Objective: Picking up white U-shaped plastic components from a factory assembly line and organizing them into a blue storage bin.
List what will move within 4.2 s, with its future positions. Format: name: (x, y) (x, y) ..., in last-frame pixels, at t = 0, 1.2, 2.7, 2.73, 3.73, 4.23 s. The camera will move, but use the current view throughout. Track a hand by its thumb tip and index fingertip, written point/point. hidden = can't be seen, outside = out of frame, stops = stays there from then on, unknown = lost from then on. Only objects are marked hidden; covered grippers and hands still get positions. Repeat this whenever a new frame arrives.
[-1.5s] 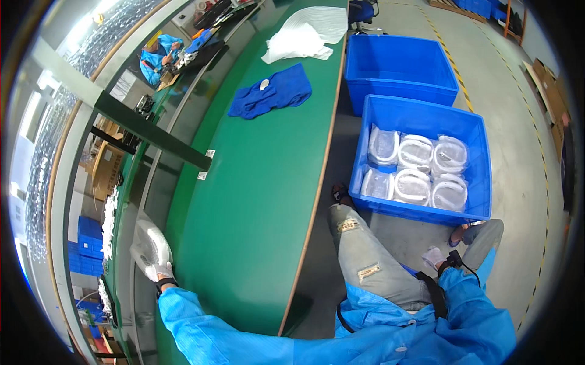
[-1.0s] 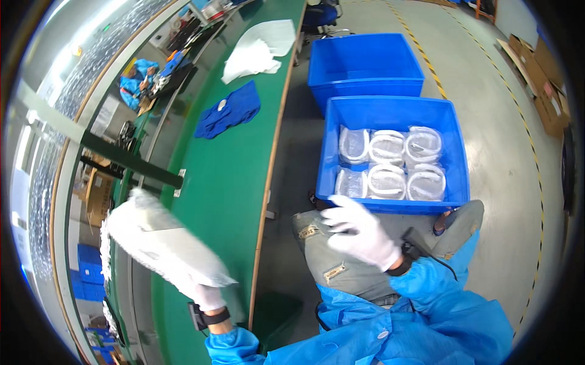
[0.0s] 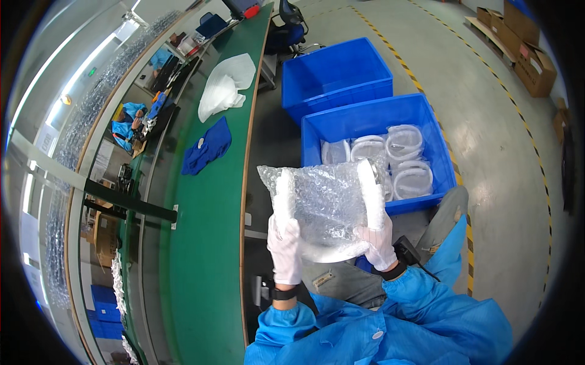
bubble-wrapped white U-shaped component: (324, 210) (295, 220) (366, 215) (364, 214) (271, 234) (188, 271)
left hand: (293, 224)/(276, 211) (287, 257)/(274, 246) (367, 239)/(342, 225) (363, 237)/(340, 225) (268, 279)/(272, 272) (191, 297)/(196, 294)
right hand: (359, 230)/(365, 202) (345, 249)/(342, 228) (389, 230)/(383, 224) (389, 231)/(383, 224) (351, 283)/(345, 263) (373, 257)/(373, 251)

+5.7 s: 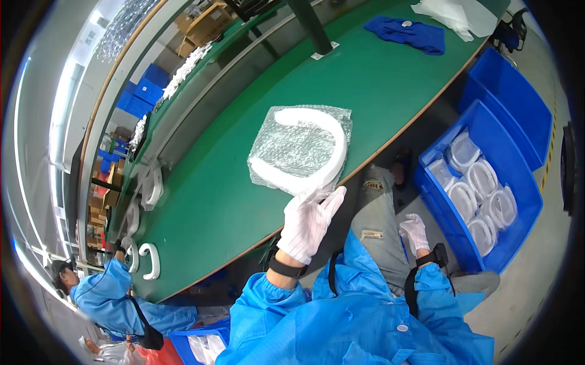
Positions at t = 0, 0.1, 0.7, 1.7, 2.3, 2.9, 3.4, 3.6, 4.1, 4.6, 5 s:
bubble-wrapped white U-shaped component: (300, 150) (299, 151) (299, 151) (295, 145) (369, 152) stops
bubble-wrapped white U-shaped component: (152, 185) (152, 185) (152, 185) (152, 185) (152, 185) (177, 158) (201, 134) (340, 95) (497, 210) (474, 228) (441, 203)
left hand: (309, 188)/(328, 182) (307, 193)/(327, 189) (220, 201)/(204, 198) (330, 175)/(325, 162) (232, 145)/(221, 131) (177, 143)/(176, 145) (202, 139)/(200, 134) (295, 171)/(294, 161) (431, 275)/(440, 241) (444, 245)/(443, 207) (398, 230)/(411, 228)
right hand: (404, 228)/(409, 220) (400, 226)/(404, 218) (409, 216)/(413, 208) (339, 139)/(348, 131) (356, 129)/(370, 118) (340, 131)/(352, 120) (328, 130)/(348, 120) (385, 176)/(401, 132) (487, 242)/(494, 232) (473, 260)/(477, 241) (398, 264)/(456, 232)

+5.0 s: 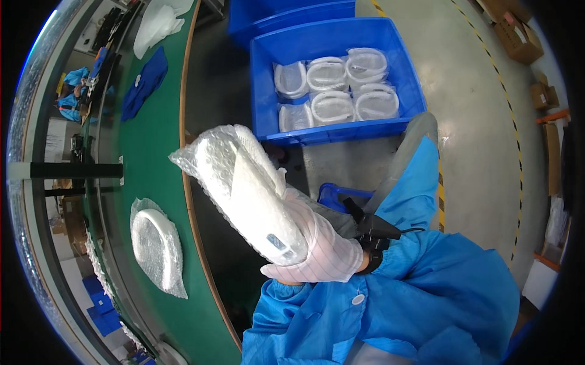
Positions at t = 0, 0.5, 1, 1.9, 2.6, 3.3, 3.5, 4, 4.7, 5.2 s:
bubble-wrapped white U-shaped component: (157, 246) (157, 246) (157, 246) (143, 252) (147, 250) (152, 243) (139, 251) (147, 248) (149, 255) (159, 254)
bubble-wrapped white U-shaped component: (242, 193) (254, 175) (212, 274) (162, 278) (164, 273) (174, 261) (171, 264) (166, 269) (161, 272) (171, 272)
left hand: (276, 223)/(285, 208) (264, 214)/(274, 199) (196, 314)/(194, 305) (148, 282)/(139, 254) (141, 274)/(137, 247) (151, 257)/(136, 250) (141, 271)/(136, 261) (155, 272)/(152, 263) (205, 280)/(161, 262) (199, 296)/(205, 285)
right hand: (271, 272)/(277, 198) (273, 260)/(275, 201) (265, 304)/(240, 262) (173, 239)/(178, 226) (176, 242)/(183, 237) (182, 232)/(182, 224) (147, 239)/(131, 219) (154, 238)/(144, 227) (151, 248)/(132, 222) (165, 248)/(163, 219)

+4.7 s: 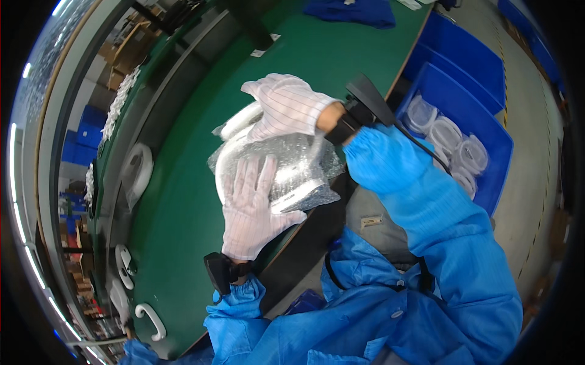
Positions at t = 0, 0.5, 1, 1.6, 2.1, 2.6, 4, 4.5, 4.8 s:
bubble-wrapped white U-shaped component: (279, 146) (277, 153) (290, 149) (421, 148) (457, 152) (450, 134) stops
bubble-wrapped white U-shaped component: (270, 173) (268, 180) (266, 169) (397, 141) (450, 148) (445, 136) stops
left hand: (301, 217)/(270, 162) (284, 229)/(283, 219) (260, 211)/(243, 192) (330, 179)/(319, 157) (438, 148)/(438, 149) (442, 143)/(440, 143) (427, 138)/(419, 139) (435, 176)/(447, 164) (402, 199)/(391, 174)
right hand: (259, 138)/(257, 95) (268, 150)/(286, 123) (278, 148)/(295, 134) (427, 145)/(427, 129) (456, 150)/(463, 150) (449, 131)/(454, 122) (456, 132)/(460, 125) (431, 198)/(432, 198) (404, 233)/(406, 235)

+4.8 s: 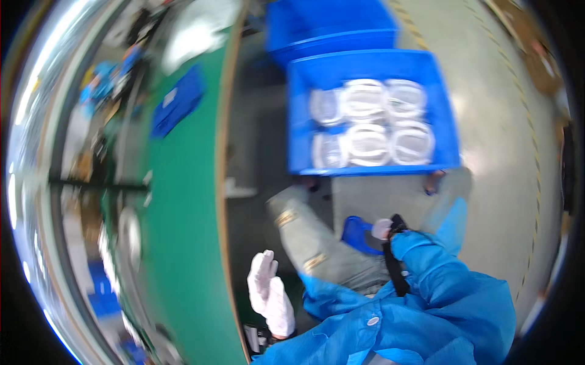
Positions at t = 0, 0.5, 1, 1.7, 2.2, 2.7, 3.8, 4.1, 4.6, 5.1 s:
bubble-wrapped white U-shaped component: (130, 237) (130, 237) (128, 229) (182, 304) (178, 289) (186, 284) (197, 249) (198, 253) (197, 255) (184, 260)
bubble-wrapped white U-shaped component: hidden (141, 347) (141, 347) (141, 347) (141, 347) (155, 316) (199, 291) (198, 281) (195, 279) (168, 293)
left hand: (277, 280)/(259, 261) (190, 290)/(177, 290) (147, 239)/(140, 237) (219, 321)/(209, 315) (190, 319)/(174, 314) (167, 318)/(169, 324) (186, 294)/(181, 281) (183, 284)/(180, 274) (176, 276)/(173, 265) (210, 275)/(196, 275)
right hand: (385, 223)/(389, 223) (275, 249)/(285, 250) (206, 278)/(211, 275) (186, 298)/(189, 282) (186, 275)/(183, 266) (193, 272)/(188, 252) (218, 229)/(211, 221) (217, 239)/(220, 231) (224, 255)/(217, 244) (213, 263)/(232, 245)

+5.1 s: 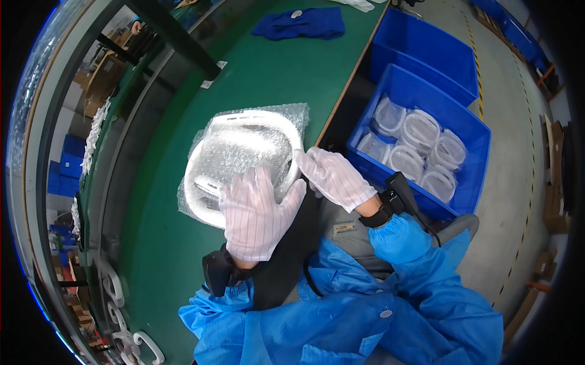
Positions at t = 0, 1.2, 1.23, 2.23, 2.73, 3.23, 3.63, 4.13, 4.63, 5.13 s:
bubble-wrapped white U-shaped component: (254, 155) (244, 165) (246, 164) (247, 164) (218, 182) (320, 157) (416, 138) (405, 170) (399, 173) (396, 168)
bubble-wrapped white U-shaped component: (230, 178) (215, 191) (217, 189) (215, 188) (211, 180) (356, 142) (457, 131) (425, 159) (417, 165) (413, 161)
left hand: (283, 185)/(266, 177) (189, 173)/(185, 174) (189, 172)/(185, 173) (237, 194)/(188, 208) (186, 199)/(183, 194) (256, 168)/(215, 147) (425, 120)/(420, 106) (418, 159)/(424, 154) (410, 168)/(417, 159) (390, 157)/(381, 151)
right hand: (292, 174)/(311, 169) (263, 161)/(253, 136) (259, 163)/(249, 137) (238, 138)/(249, 108) (208, 161)/(215, 150) (355, 154)/(365, 130) (419, 148)/(421, 151) (400, 186)/(396, 185) (396, 188)/(389, 189) (389, 187)/(385, 193)

